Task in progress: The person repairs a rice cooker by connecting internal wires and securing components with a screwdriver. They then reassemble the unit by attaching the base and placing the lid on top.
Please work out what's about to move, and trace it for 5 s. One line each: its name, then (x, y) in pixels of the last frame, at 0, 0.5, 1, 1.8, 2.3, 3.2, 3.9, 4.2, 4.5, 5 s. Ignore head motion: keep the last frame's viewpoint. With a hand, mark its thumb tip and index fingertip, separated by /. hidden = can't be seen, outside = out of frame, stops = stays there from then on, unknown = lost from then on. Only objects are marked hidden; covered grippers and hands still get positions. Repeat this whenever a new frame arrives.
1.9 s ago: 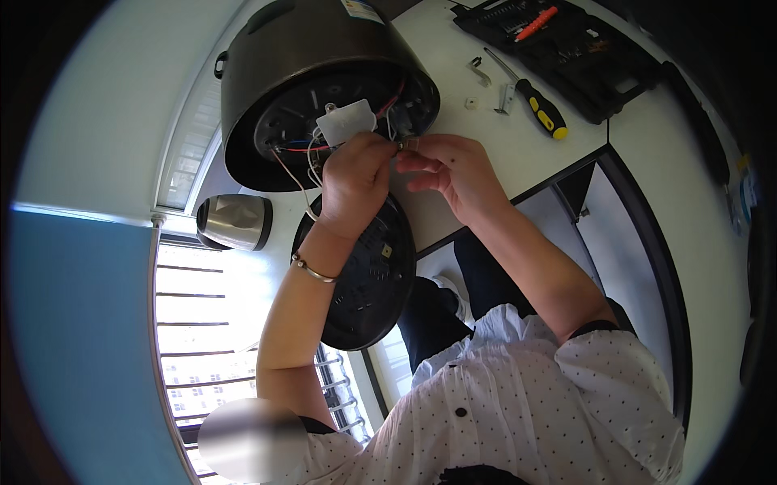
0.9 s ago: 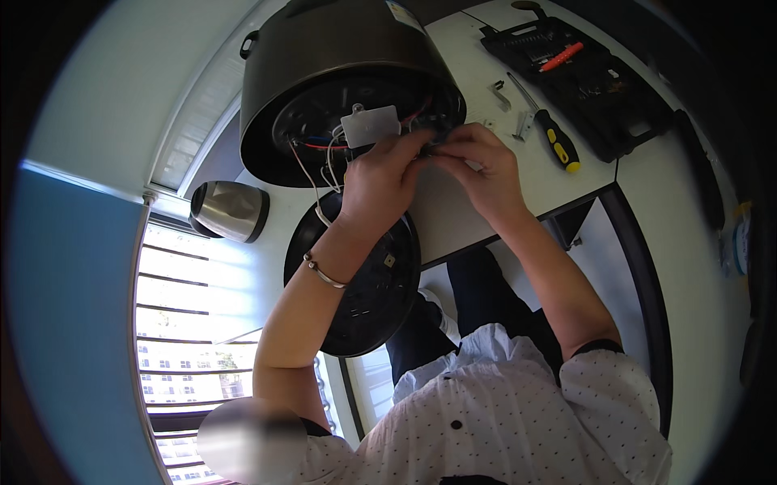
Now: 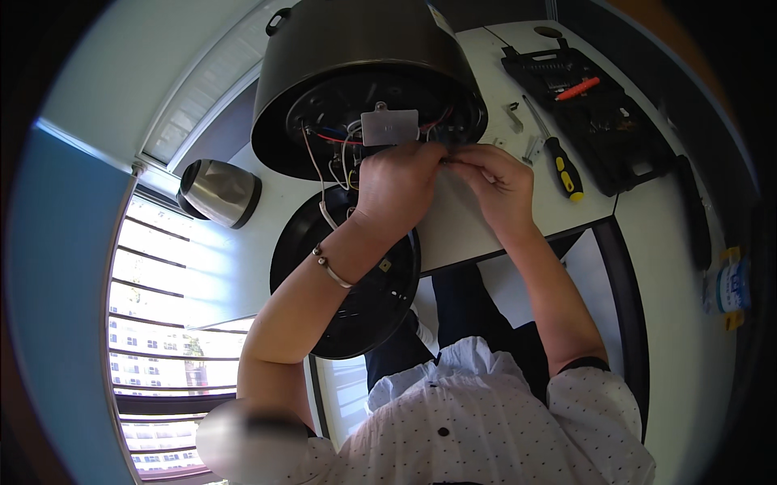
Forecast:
left hand: (437, 164)/(439, 153) (435, 163)/(436, 155) (428, 171)/(428, 160) (433, 172)/(426, 167) (431, 164)/(426, 164) (433, 158)/(433, 150) stops

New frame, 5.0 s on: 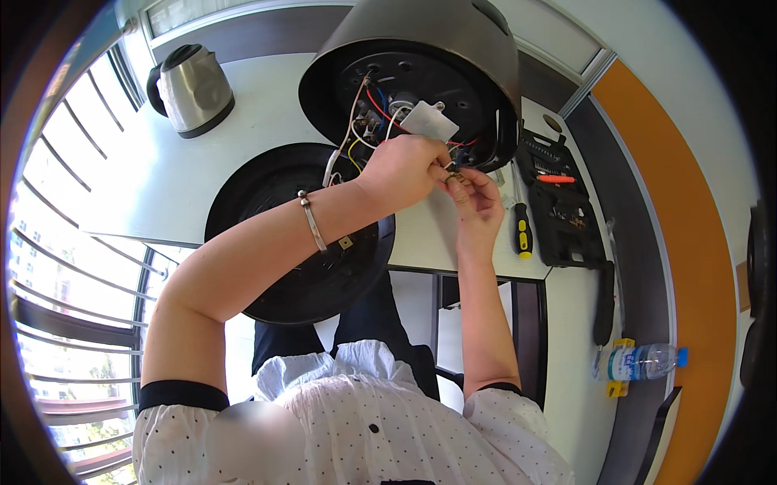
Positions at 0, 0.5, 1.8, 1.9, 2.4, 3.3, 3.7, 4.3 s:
black and yellow screwdriver: (521, 213) (521, 213) (470, 290) (463, 289) (457, 282) stops
right hand: (452, 183)/(459, 169) (498, 205)/(512, 190) (459, 320)/(468, 298) (452, 319)/(459, 297) (448, 313)/(454, 291) (448, 315)/(451, 295) (443, 315)/(458, 296) (444, 316)/(468, 294)

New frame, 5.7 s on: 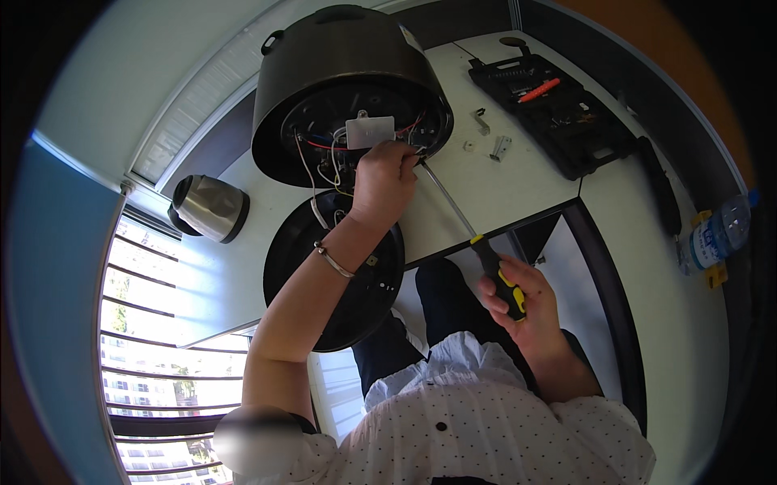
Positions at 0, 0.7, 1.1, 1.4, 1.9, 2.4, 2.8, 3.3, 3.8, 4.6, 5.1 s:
black and yellow screwdriver: (481, 245) (475, 248) (480, 242) (479, 244) (478, 244) (485, 244) (490, 247) (481, 250) (512, 229) (544, 192) (536, 161)
left hand: (411, 162)/(410, 156) (410, 161)/(411, 155) (408, 159)/(407, 155) (409, 158)/(405, 155) (411, 158)/(408, 154) (407, 158)/(407, 150) (411, 166)/(406, 151) (413, 163)/(405, 156) (410, 158)/(401, 153) (403, 153)/(394, 150) (395, 155)/(393, 156)
right hand: (507, 267)/(484, 259) (479, 281)/(475, 254) (489, 274)/(493, 241) (487, 276)/(490, 240) (481, 275)/(477, 246) (485, 274)/(489, 244) (488, 277)/(493, 246) (484, 282)/(486, 251) (504, 256)/(512, 232) (547, 214)/(552, 191) (529, 178)/(530, 158)

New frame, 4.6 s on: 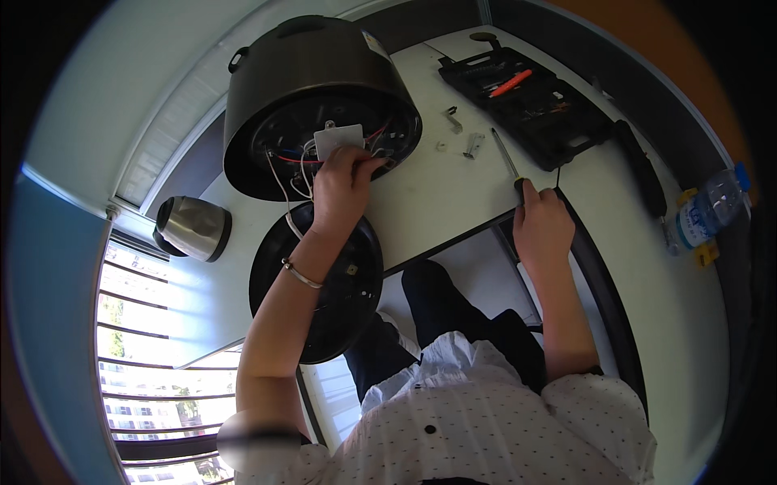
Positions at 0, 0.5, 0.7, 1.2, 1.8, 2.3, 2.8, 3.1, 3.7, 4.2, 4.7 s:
black and yellow screwdriver: (521, 186) (510, 155) (506, 165) stops
left hand: (374, 159)/(365, 157) (367, 162)/(365, 163) (366, 164)/(364, 164) (365, 169)/(365, 164) (365, 173)/(363, 163) (366, 169)/(369, 154) stops
right hand: (526, 207)/(530, 184) (505, 173)/(505, 153) (449, 179)/(450, 157) (381, 173)/(382, 161) (384, 174)/(380, 160) (386, 172)/(382, 161) (385, 171)/(381, 161) (386, 169)/(382, 160) (389, 170)/(382, 158) stops

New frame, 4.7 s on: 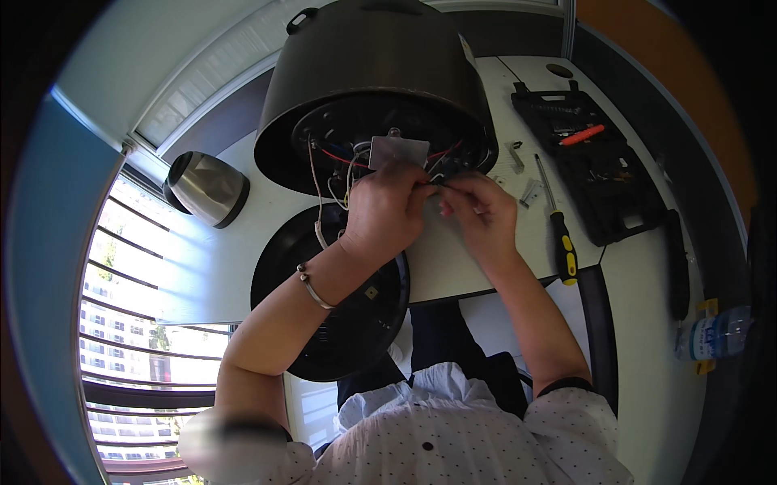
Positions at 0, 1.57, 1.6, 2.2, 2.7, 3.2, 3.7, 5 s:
small square brass plate: (370, 292) (370, 292) (370, 292) (370, 292) (370, 292) (370, 291) hidden (429, 232)
metal switch terminal with attached wires: (438, 182) (445, 174) (447, 173) (451, 166) (451, 167) (450, 168) (452, 171) (447, 179)
left hand: (426, 187)/(424, 179) (416, 309)/(418, 290) (413, 317)/(415, 295) (308, 372)/(306, 357) (298, 364)/(297, 362) (352, 297)/(371, 284) (361, 300)/(370, 292) (420, 237)/(426, 233)
right hand: (448, 193)/(445, 184) (453, 185)/(452, 171) (453, 185)/(453, 171) (460, 176)/(461, 163) (464, 174)/(465, 162) (463, 173)/(466, 159) (460, 179)/(461, 166) (453, 193)/(456, 170)

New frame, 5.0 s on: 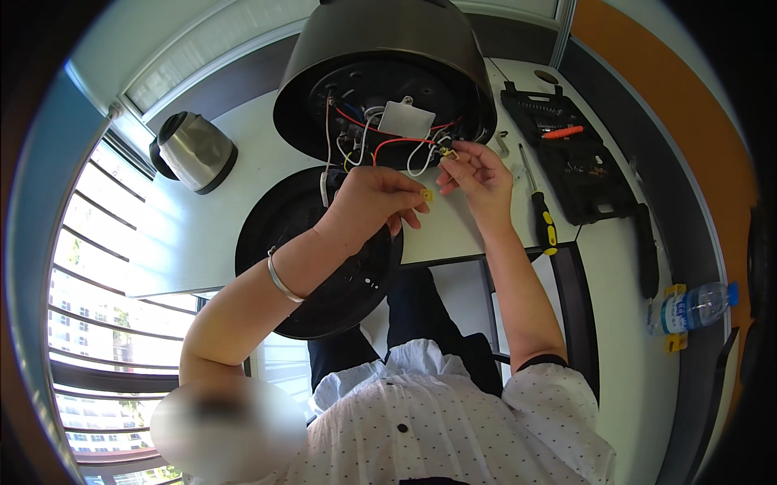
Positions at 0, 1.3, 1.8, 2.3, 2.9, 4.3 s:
small square brass plate: (426, 194) (447, 191) (455, 190) (452, 188) (441, 170) (430, 160)
left hand: (418, 197)/(422, 196) (430, 187)/(431, 172) (423, 168)/(425, 146) (417, 145)/(417, 140) stops
right hand: (447, 164)/(451, 144) (457, 197)/(454, 189) (463, 199)/(459, 192) (458, 195)/(455, 190) (444, 176)/(440, 172) (434, 166)/(431, 164)

